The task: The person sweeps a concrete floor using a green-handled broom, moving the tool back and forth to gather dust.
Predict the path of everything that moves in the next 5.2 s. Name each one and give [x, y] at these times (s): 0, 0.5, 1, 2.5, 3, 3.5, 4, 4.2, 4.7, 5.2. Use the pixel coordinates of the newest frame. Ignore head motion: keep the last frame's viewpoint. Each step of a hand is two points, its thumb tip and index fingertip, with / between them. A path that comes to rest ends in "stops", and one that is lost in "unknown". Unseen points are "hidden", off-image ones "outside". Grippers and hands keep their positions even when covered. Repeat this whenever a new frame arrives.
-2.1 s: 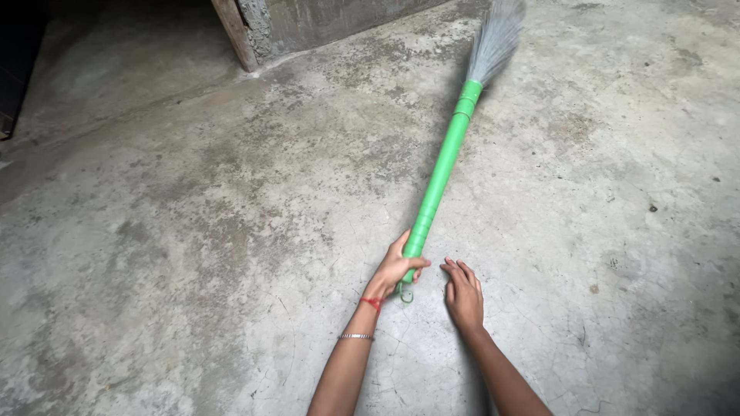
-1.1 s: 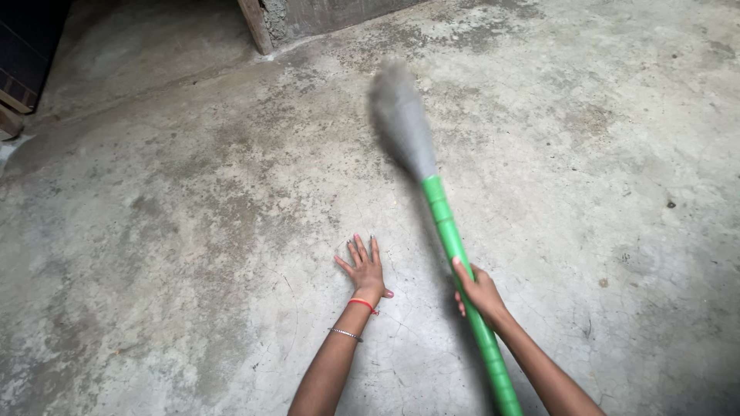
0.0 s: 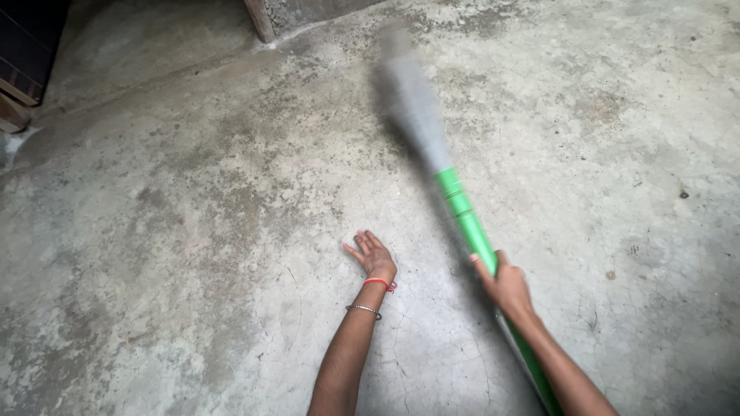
green-handled broom with grey bristles: [465, 217] [427, 218] [535, 183] [501, 158] [530, 149] [382, 199] [384, 193] [375, 162] [445, 137] [541, 144]
left hand: [384, 274]/[366, 232] [386, 271]/[362, 240] [384, 273]/[363, 237] [394, 282]/[363, 237] [390, 274]/[365, 236] [391, 274]/[364, 238] [391, 273]/[365, 238] [390, 271]/[365, 237] [388, 271]/[364, 239] [395, 286]/[363, 239]
right hand: [474, 260]/[494, 259] [444, 248]/[461, 245] [530, 205]/[538, 228] [509, 199]/[524, 180] [515, 205]/[541, 186] [415, 246]/[415, 217] [439, 264]/[453, 254] [417, 227]/[429, 220] [468, 199]/[474, 214] [541, 204]/[535, 221]

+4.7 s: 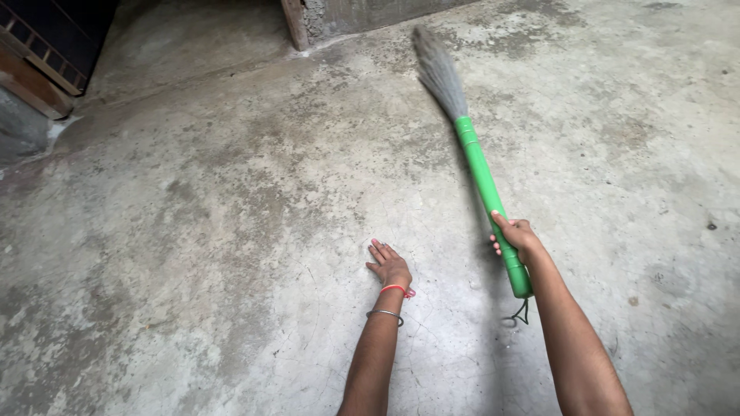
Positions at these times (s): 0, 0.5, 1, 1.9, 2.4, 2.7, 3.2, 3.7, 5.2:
green-handled broom with grey bristles: [473, 150] [569, 164] [518, 168] [427, 111] [479, 107] [496, 119] [396, 124] [417, 122] [495, 129]
left hand: [404, 279]/[383, 245] [411, 295]/[382, 245] [404, 286]/[389, 240] [435, 179]/[431, 178] [469, 184]/[453, 161] [473, 210]/[461, 176] [427, 209]/[407, 201] [452, 206]/[433, 195] [464, 249]/[453, 213]
right hand: [491, 213]/[496, 228] [566, 224]/[559, 241] [489, 252]/[503, 256] [508, 279]/[517, 265] stops

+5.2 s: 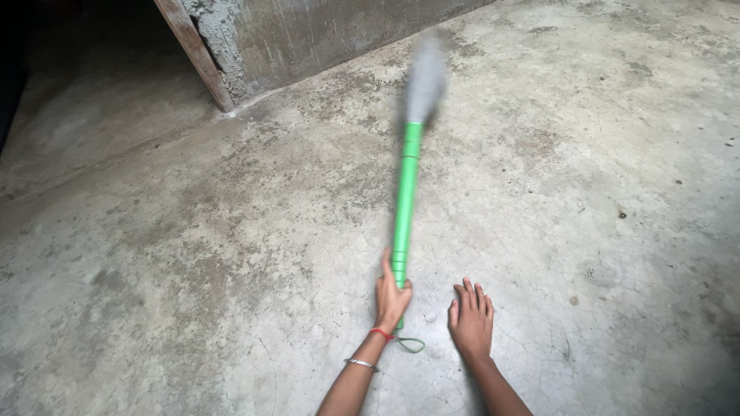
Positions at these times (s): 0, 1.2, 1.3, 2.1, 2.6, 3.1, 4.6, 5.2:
green-handled broom with grey bristles: [409, 163] [436, 201] [434, 195] [326, 187] [407, 178] [447, 224] [646, 284] [620, 290]
left hand: [406, 283]/[389, 249] [431, 316]/[423, 289] [428, 319]/[417, 286] [382, 272]/[349, 256] [391, 277]/[378, 241] [380, 332]/[374, 300] [505, 308]/[497, 285] [495, 288]/[483, 267]
right hand: [456, 302]/[459, 287] [454, 304]/[458, 287] [455, 305]/[458, 288] [454, 304]/[459, 288] [455, 305]/[458, 289] [484, 284]/[482, 278] [644, 315]/[638, 307] [596, 338]/[611, 330]

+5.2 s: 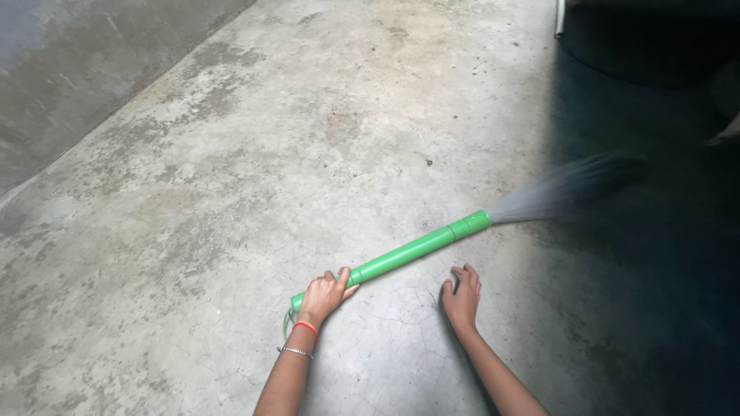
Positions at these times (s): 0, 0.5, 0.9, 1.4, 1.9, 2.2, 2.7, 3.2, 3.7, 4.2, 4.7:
green-handled broom with grey bristles: [446, 235] [399, 194] [410, 168] [595, 256] [516, 197] [439, 157] [407, 173] [420, 254] [341, 209] [458, 157] [649, 173]
left hand: [357, 286]/[339, 273] [337, 266]/[317, 263] [388, 271]/[368, 272] [501, 287]/[480, 270] [450, 248]/[426, 242] [413, 229]/[391, 235] [365, 275]/[344, 276] [334, 316]/[315, 306] [290, 296]/[267, 300] [434, 268]/[423, 273] [427, 288]/[409, 248]
right hand: [449, 282]/[456, 269] [449, 290]/[453, 274] [450, 288]/[455, 273] [444, 293]/[452, 275] [451, 289]/[456, 274] [451, 290]/[456, 275] [450, 289]/[455, 274] [451, 288]/[457, 274] [451, 288]/[458, 274] [463, 261]/[455, 252] [579, 217]/[584, 219]

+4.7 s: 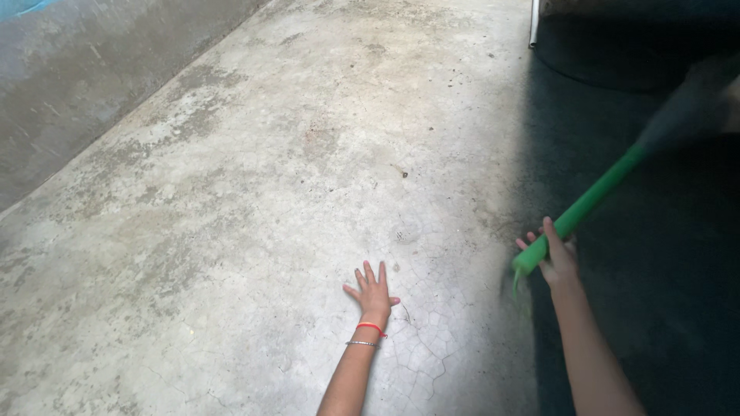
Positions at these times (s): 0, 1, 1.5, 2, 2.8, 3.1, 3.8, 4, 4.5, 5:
green-handled broom with grey bristles: [610, 179] [473, 134] [468, 173] [397, 142] [327, 270] [369, 247] [368, 205] [314, 262] [326, 228] [365, 196]
left hand: [399, 302]/[381, 262] [398, 302]/[378, 266] [399, 303]/[377, 267] [360, 245]/[343, 239] [371, 314]/[353, 297] [331, 338]/[307, 293] [309, 327]/[305, 280] [303, 324]/[302, 275] [314, 330]/[295, 280] [311, 324]/[301, 277]
right hand: [546, 225]/[552, 227] [477, 223]/[483, 216] [439, 265]/[445, 255] [419, 255]/[425, 242] [391, 316]/[404, 300] [428, 293]/[442, 281] [412, 272]/[422, 263] [380, 306]/[391, 293] [375, 274]/[391, 264] [394, 259]/[409, 257]

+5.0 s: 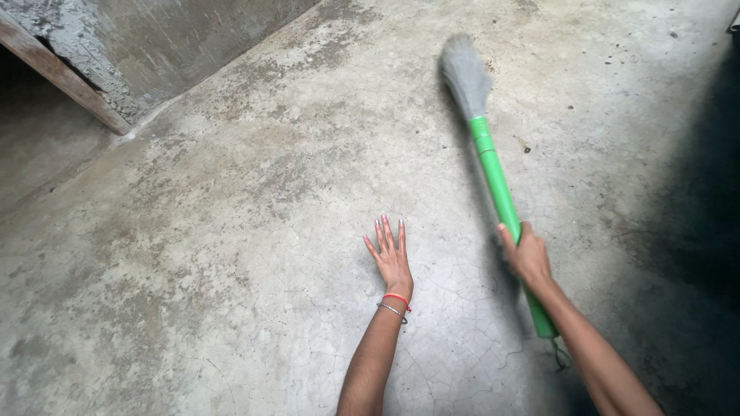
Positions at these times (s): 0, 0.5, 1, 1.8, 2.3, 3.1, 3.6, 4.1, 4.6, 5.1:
green-handled broom with grey bristles: [488, 157] [367, 222] [380, 167] [453, 128] [384, 103] [332, 141] [425, 94] [385, 104] [315, 122] [377, 77]
left hand: [395, 265]/[400, 220] [397, 279]/[367, 224] [381, 250]/[372, 214] [358, 211]/[344, 188] [369, 148]/[348, 150] [351, 217]/[332, 184] [344, 206]/[334, 188] [371, 207]/[333, 177] [377, 209]/[350, 177] [367, 204]/[350, 178]
right hand: [500, 228]/[514, 232] [422, 267]/[436, 253] [419, 222]/[436, 215] [483, 177]/[500, 177] [423, 161]/[438, 162] [384, 169]/[395, 168] [455, 138]/[465, 144] [429, 156]/[436, 151] [362, 146]/[371, 142] [402, 111]/[407, 123]

